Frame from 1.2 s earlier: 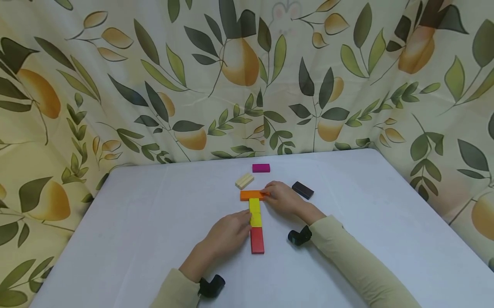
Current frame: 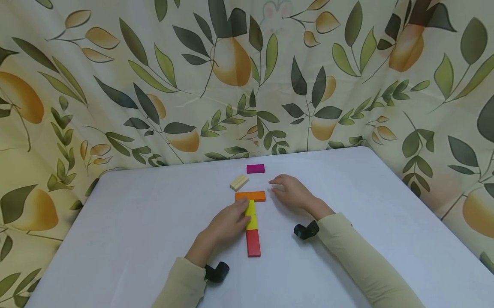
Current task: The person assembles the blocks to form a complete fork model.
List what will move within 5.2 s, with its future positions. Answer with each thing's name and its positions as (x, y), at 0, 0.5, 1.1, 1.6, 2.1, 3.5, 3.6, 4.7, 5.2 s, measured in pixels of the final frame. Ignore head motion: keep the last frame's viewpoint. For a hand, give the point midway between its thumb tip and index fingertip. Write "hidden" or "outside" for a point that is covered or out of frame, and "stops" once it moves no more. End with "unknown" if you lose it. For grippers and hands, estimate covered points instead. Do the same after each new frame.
right hand: (279, 187) (291, 184) (304, 185) (307, 187) (306, 189) (304, 193) (303, 193) stops

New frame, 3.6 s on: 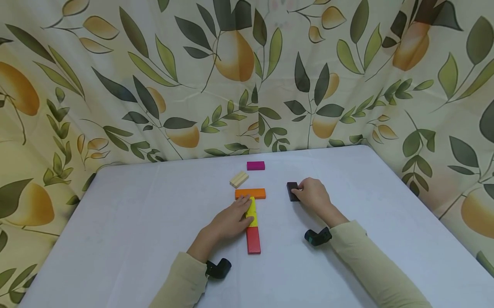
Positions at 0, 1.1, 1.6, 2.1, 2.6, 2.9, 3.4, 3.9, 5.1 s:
dark brown block: (293, 192) (293, 192) (292, 191) (288, 191) (283, 189) (281, 188) (278, 187) (276, 187) (272, 184)
right hand: (304, 191) (303, 192) (301, 193) (297, 192) (293, 191) (290, 190) (287, 189) (286, 189) (282, 186)

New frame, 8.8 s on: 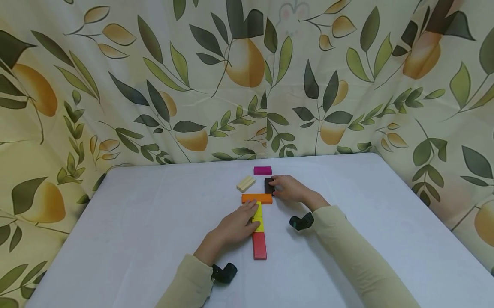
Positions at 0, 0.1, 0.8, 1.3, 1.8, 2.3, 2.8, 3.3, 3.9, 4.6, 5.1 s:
right hand: (279, 189) (279, 189) (279, 189) (279, 189) (278, 189) (279, 189) (279, 189) (275, 182) (272, 173) stops

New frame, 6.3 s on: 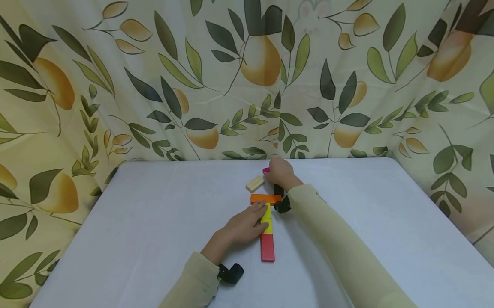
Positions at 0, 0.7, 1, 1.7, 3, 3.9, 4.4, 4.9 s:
magenta block: (267, 171) (268, 172) (268, 173) (266, 175) (263, 180) stops
right hand: (277, 173) (279, 179) (278, 180) (278, 182) (276, 188) stops

